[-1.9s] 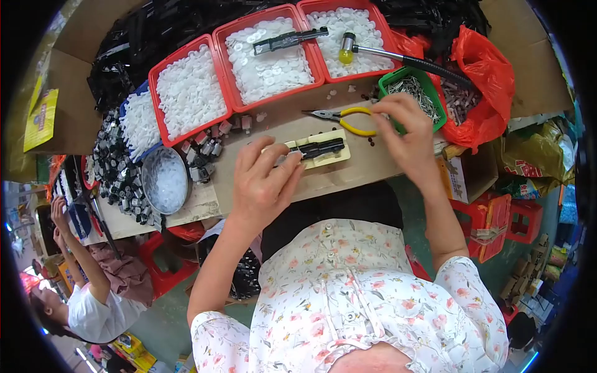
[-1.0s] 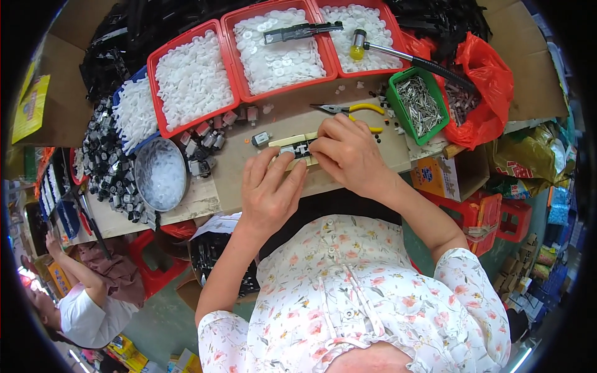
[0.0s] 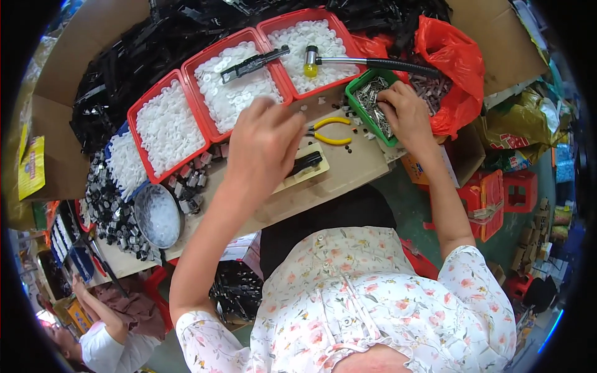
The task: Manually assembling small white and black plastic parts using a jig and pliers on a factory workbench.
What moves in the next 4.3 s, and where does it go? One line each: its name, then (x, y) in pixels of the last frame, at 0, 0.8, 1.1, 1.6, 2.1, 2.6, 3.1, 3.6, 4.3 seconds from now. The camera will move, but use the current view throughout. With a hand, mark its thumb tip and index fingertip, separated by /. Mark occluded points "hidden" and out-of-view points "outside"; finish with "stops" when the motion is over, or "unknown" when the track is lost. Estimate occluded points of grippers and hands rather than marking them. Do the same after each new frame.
small white gear: hidden hidden hidden (331, 146) (312, 150) (313, 162) (294, 165) (283, 172) (281, 174)
left hand: (300, 132)/(297, 124) (307, 62)/(310, 59) (285, 61)/(286, 61) (310, 141)/(315, 136) (297, 151)/(296, 138) (317, 176)/(311, 153) (291, 181)/(279, 161) (290, 194)/(285, 179) (285, 194)/(288, 178)
right hand: (383, 104)/(384, 97) (353, 93)/(359, 93) (347, 103)/(350, 105) (342, 148)/(342, 140) (321, 156)/(319, 145) (324, 166)/(323, 158) (307, 165)/(304, 159) (297, 173)/(295, 166) (298, 182)/(289, 169)

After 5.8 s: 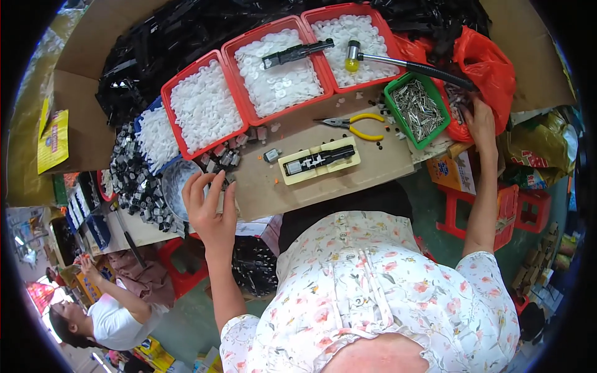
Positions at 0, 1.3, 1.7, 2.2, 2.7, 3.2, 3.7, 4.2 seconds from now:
white forked plastic piece: hidden hidden hidden (184, 200) (237, 164) (283, 176) (202, 206) (191, 217)
flat metal strip: hidden (446, 110) (407, 101) (390, 108) (263, 159) (299, 173) (307, 152) (326, 130)
left hand: (230, 187)/(222, 174) (169, 138)/(165, 134) (146, 134)/(143, 133) (188, 197)/(185, 196) (227, 181)/(224, 174) (276, 182)/(269, 170) (204, 211)/(198, 209) (195, 219)/(190, 218)
right hand: (467, 104)/(470, 94) (444, 119)/(443, 104) (409, 107)/(404, 93) (394, 111)/(392, 100) (271, 186)/(263, 175) (285, 187)/(285, 179) (313, 154)/(298, 143) (326, 133)/(314, 123)

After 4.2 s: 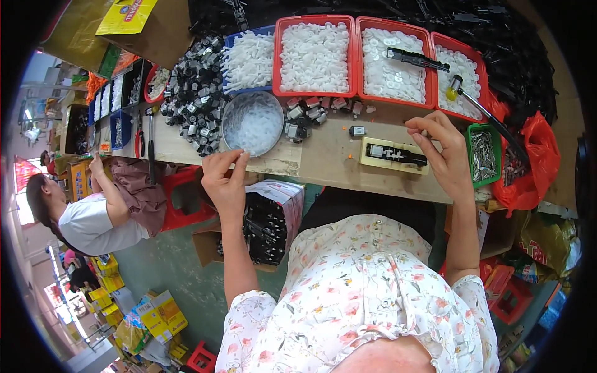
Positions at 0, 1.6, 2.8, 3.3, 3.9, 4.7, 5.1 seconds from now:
white forked plastic piece: (244, 151) (393, 141) (399, 155) (397, 151) hidden hidden hidden
left hand: (247, 156)/(242, 152) (386, 149)/(385, 138) (386, 161)/(387, 147) (386, 158)/(389, 145) (405, 162)/(401, 158) (402, 160)/(400, 155) (397, 166)/(398, 159)
right hand: (419, 136)/(413, 123) (411, 166)/(416, 150) (427, 175)/(427, 161) (418, 170)/(419, 156) (429, 163)/(429, 151) (431, 155)/(433, 147) (424, 169)/(426, 155)

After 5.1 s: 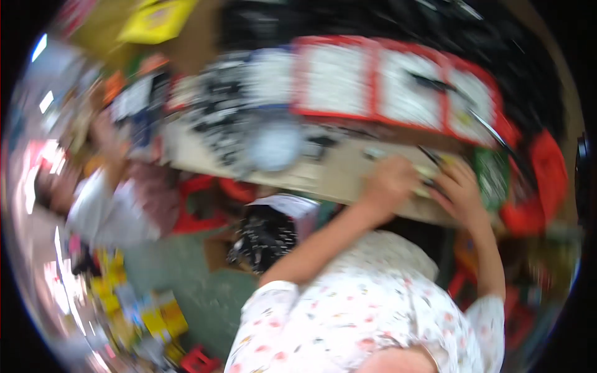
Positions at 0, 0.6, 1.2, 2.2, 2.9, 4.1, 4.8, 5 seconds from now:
black plastic housing cover: (432, 82) (432, 82) (432, 82) (432, 82) (434, 91) (405, 177) (413, 178) (415, 179)
left hand: (411, 189)/(413, 183) (412, 185)/(418, 178) (410, 183)/(416, 177) (409, 183)/(416, 177) (399, 170)/(405, 152) (369, 155)/(366, 140) (402, 188)/(410, 175) (401, 186)/(410, 173)
right hand: (436, 193)/(439, 179) (438, 190)/(438, 181) (436, 188)/(436, 178) (437, 192)/(437, 183) (463, 104)/(458, 91) (419, 191)/(422, 175) (470, 142)/(475, 130) (487, 130)/(490, 120)

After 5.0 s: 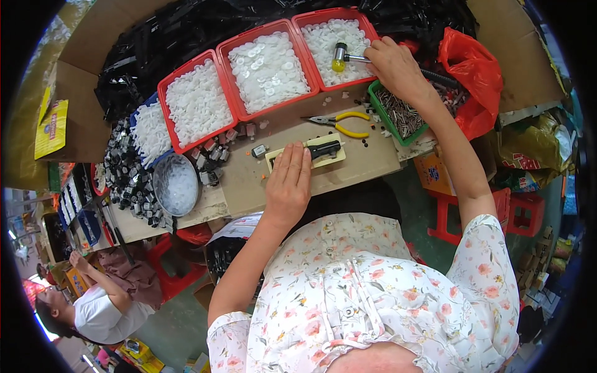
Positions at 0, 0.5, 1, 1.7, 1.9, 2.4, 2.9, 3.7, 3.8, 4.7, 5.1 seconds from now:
yellow-handled pliers: (337, 121) (337, 121) (337, 121) (337, 121) (337, 121) (337, 121) (337, 121) hidden hidden (342, 119) (338, 138)
yellow-tipped mallet: (396, 66) (379, 158) (372, 163) (339, 163) (355, 159) (375, 160) (383, 122) (381, 64) stops
black plastic housing cover: (315, 151) (316, 152) (313, 150) (301, 154) (304, 153) (312, 149) (311, 150) (316, 151) (318, 155) (284, 166) (289, 167)
black plastic housing base: (315, 154) hidden hidden hidden hidden hidden hidden (325, 143) (327, 147) (286, 167) (291, 169)
left hand: (304, 165)/(304, 150) (304, 168)/(305, 148) (310, 174)/(307, 150) (325, 177)/(321, 158) (305, 179)/(301, 164) (310, 172)/(308, 152) (313, 165)/(308, 151) (324, 158)/(324, 139) (327, 161)/(330, 144) (289, 166)/(298, 151) (301, 169)/(290, 152)
right hand: (370, 61)/(368, 51) (367, 156)/(360, 141) (357, 155)/(352, 141) (329, 156)/(316, 144) (343, 153)/(335, 137) (356, 159)/(353, 142) (365, 121)/(363, 107) (332, 136)/(323, 126) (335, 144)/(329, 133) (359, 128)/(356, 123) (365, 147)/(347, 139)

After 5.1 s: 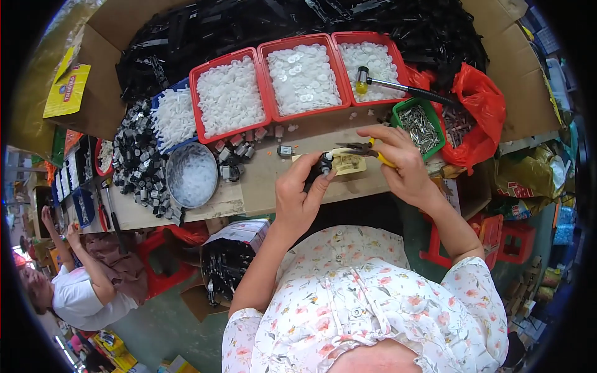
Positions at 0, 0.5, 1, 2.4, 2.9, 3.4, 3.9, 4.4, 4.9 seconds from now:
yellow-handled pliers: (368, 149) (362, 173) (356, 184) (354, 150) (356, 131) stops
black plastic housing cover: (319, 171) (328, 182) (317, 216) hidden hidden hidden hidden hidden hidden
black plastic housing base: (319, 173) (328, 183) (317, 217) hidden hidden hidden hidden hidden hidden
left hand: (330, 174)/(322, 156) (344, 180)/(334, 180) (321, 189)/(334, 210) (255, 258)/(244, 258) (242, 157)/(239, 151) (241, 43)/(239, 41) (165, 74)/(147, 73) (199, 41)/(196, 38) (222, 32)/(222, 24)
right hand: (389, 160)/(375, 151) (381, 178)/(375, 173) (374, 188)/(368, 184) (366, 159)/(358, 151) (372, 147)/(366, 133) (371, 150)/(365, 135) (372, 152)/(365, 135) (372, 149)/(365, 135) (370, 147)/(362, 123)

